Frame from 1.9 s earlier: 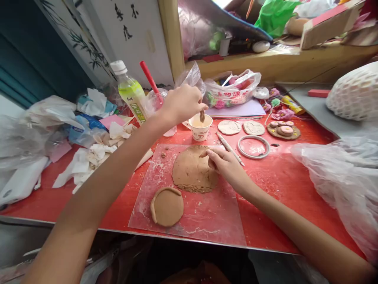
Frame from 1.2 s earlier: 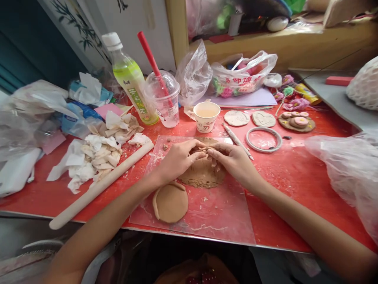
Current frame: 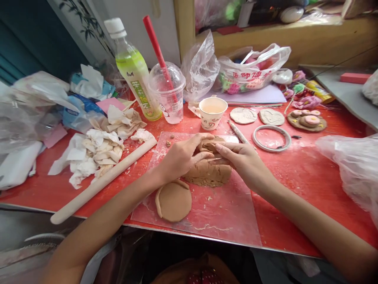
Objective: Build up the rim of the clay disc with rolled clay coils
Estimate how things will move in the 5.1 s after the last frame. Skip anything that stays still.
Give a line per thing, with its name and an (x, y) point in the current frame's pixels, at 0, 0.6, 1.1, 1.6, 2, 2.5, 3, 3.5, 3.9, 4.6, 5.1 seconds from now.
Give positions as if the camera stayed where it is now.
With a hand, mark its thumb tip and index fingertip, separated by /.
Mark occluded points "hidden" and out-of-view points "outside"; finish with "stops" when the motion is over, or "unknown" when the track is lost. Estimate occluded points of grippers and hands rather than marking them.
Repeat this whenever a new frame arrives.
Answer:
small brown clay coil: (209, 144) (211, 146) (211, 151) (207, 146) (203, 145) (201, 143) (205, 146) (214, 147) (195, 140) (207, 153) (206, 146)
left hand: (209, 154)/(213, 138) (209, 153)/(212, 141) (205, 152)/(207, 150) (200, 146)/(214, 134) (198, 147)/(203, 138) (198, 143)/(206, 141) (200, 149)/(205, 151) (213, 153)/(218, 139) (201, 137)/(199, 144) (202, 152)/(201, 153) (199, 147)/(204, 149)
right hand: (215, 147)/(204, 146) (217, 143)/(207, 136) (213, 149)/(201, 142) (220, 138)/(204, 139) (221, 139)/(196, 148) (224, 134)/(203, 141) (214, 148)/(203, 135) (212, 154)/(210, 134) (219, 143)/(214, 145) (219, 140)/(207, 136) (214, 145)/(199, 144)

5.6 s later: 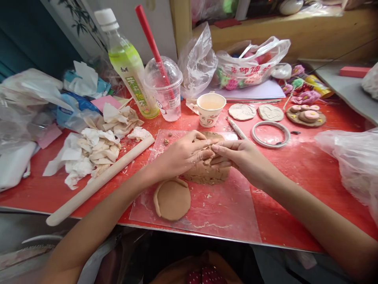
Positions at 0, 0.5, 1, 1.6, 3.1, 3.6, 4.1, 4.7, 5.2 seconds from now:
small brown clay coil: (209, 154) (211, 150) (204, 146) (197, 141) (190, 140) (190, 142) (190, 147) (191, 143) (193, 140)
left hand: (209, 152)/(219, 145) (205, 153)/(201, 154) (206, 145)/(205, 149) (195, 140)/(195, 149) (197, 122)/(192, 145) (192, 117)/(193, 148) (199, 138)/(199, 146) (200, 134)/(202, 139) (199, 131)/(204, 133)
right hand: (212, 148)/(203, 149) (210, 145)/(196, 154) (209, 149)/(203, 157) (219, 134)/(207, 152) (220, 134)/(212, 149) (221, 133)/(214, 149) stops

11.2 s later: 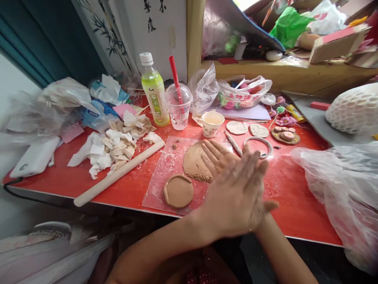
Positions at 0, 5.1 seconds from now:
left hand: (281, 197)/(270, 155) (261, 196)/(244, 144)

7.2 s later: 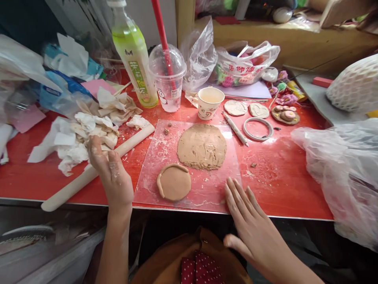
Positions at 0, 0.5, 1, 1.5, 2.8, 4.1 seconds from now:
small brown clay coil: hidden (215, 192) (218, 197) (220, 202) (228, 197) (203, 187)
left hand: (116, 154)/(97, 136) (120, 153)/(100, 135) (122, 151)/(101, 135) (124, 152)/(103, 135) (127, 151)/(105, 136) (129, 150)/(112, 134)
right hand: (216, 238)/(222, 186) (207, 217)/(213, 172) (199, 198)/(204, 158) (221, 239)/(222, 182) (243, 215)/(236, 184) (195, 212)/(201, 165)

